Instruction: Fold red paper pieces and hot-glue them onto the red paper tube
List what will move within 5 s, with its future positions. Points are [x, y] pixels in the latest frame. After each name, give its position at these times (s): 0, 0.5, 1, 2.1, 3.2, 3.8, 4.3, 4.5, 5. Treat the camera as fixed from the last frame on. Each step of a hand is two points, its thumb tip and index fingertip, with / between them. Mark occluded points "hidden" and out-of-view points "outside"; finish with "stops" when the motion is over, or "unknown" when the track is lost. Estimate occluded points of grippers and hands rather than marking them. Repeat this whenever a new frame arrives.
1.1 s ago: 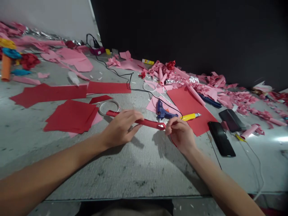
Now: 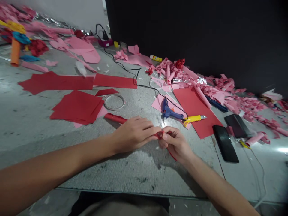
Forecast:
red paper tube: [134, 125] [133, 123] [132, 123] [134, 125] [140, 129] [137, 125] [139, 126] [140, 127] [142, 127]
small red paper strip: [170, 150] [167, 135] [158, 144] [160, 138] [170, 135] [164, 135] [166, 137] [165, 141] [166, 142]
left hand: [157, 137]/[159, 132] [155, 134]/[159, 127] [153, 133]/[158, 127] [152, 138]/[160, 133] [158, 142]/[158, 146] [157, 135]/[155, 133] [156, 139]/[160, 139] [158, 141]/[158, 142] [161, 146]/[163, 143]
right hand: [162, 134]/[161, 137] [169, 124]/[165, 116] [161, 136]/[157, 127] [163, 140]/[160, 142] [168, 140]/[165, 136] [158, 141]/[155, 138] [164, 141]/[163, 128] [165, 148]/[168, 137] [169, 144]/[167, 140]

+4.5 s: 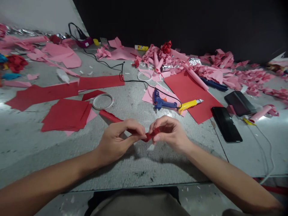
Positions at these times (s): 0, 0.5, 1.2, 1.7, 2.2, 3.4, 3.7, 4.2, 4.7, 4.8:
red paper tube: [123, 125] [124, 124] [125, 123] [127, 122] [126, 121] [127, 121] [128, 121] [124, 120] stops
small red paper strip: [152, 134] [152, 135] [149, 130] [149, 129] [148, 129] [148, 128] [149, 129] [149, 127] stops
left hand: [145, 135]/[145, 136] [147, 140]/[149, 137] [142, 135]/[147, 134] [143, 133]/[147, 133] [144, 132]/[146, 132] [144, 133]/[149, 132] [145, 133]/[149, 132] [143, 129]/[145, 127] stops
right hand: [153, 141]/[156, 129] [155, 136]/[154, 132] [151, 130]/[152, 129] [151, 129]/[152, 129] [151, 129]/[151, 129] [151, 126]/[149, 126] [152, 127]/[149, 128] [149, 129]/[149, 127] [151, 130]/[144, 129] [151, 130]/[144, 129]

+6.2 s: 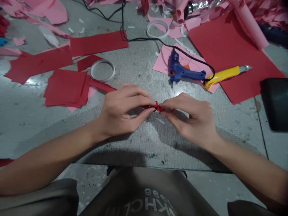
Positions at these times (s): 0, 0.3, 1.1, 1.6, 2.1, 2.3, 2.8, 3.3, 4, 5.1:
red paper tube: [123, 95] [123, 96] [122, 96] [119, 97] [119, 97] [118, 98] [118, 97] [118, 98] [118, 98] [120, 98]
left hand: [153, 107]/[156, 108] [154, 108]/[156, 109] [153, 108]/[156, 109] [152, 110]/[155, 109] [151, 109]/[156, 110] [151, 109]/[156, 110] [150, 109]/[155, 112] [151, 109]/[154, 112] [152, 111]/[156, 111] [154, 115]/[156, 120]
right hand: [164, 110]/[157, 113] [163, 111]/[158, 115] [164, 111]/[157, 115] [165, 112]/[156, 115] [164, 111]/[157, 114] [163, 112]/[156, 114] [161, 111]/[156, 113] [162, 111]/[157, 114] [163, 111]/[156, 112] [162, 112]/[159, 119]

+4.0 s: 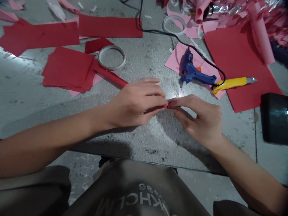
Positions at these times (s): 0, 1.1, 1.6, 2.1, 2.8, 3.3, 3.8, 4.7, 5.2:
red paper tube: [130, 88] [133, 88] [132, 86] [149, 78] [146, 78] [147, 76] [148, 75] [147, 74] [148, 77]
blue hot glue gun: [194, 73] [194, 73] [194, 73] [194, 73] [194, 73] [194, 73] [194, 73] [194, 73] [190, 68]
left hand: [164, 107]/[165, 108] [165, 112]/[165, 116] [162, 107]/[166, 107] [164, 113]/[161, 111] [162, 113]/[160, 115] [162, 115]/[163, 116] [162, 114]/[160, 117] [162, 111]/[159, 113] [162, 111]/[161, 114]
right hand: [173, 108]/[167, 108] [172, 109]/[168, 115] [172, 112]/[170, 116] [173, 112]/[172, 119] [170, 115]/[165, 117] [169, 113]/[165, 116] [169, 112]/[165, 117] [170, 113]/[164, 112] [201, 83]/[192, 67]

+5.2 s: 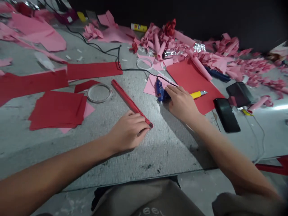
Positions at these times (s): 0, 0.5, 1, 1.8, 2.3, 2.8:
blue hot glue gun: [162, 92] [162, 91] [168, 89] [179, 71] [193, 100] [180, 128]
right hand: [172, 100]/[163, 90] [169, 99]/[163, 95] [170, 98]/[166, 95] [177, 86]/[173, 83] [181, 106]/[179, 111] [172, 138]/[181, 132]

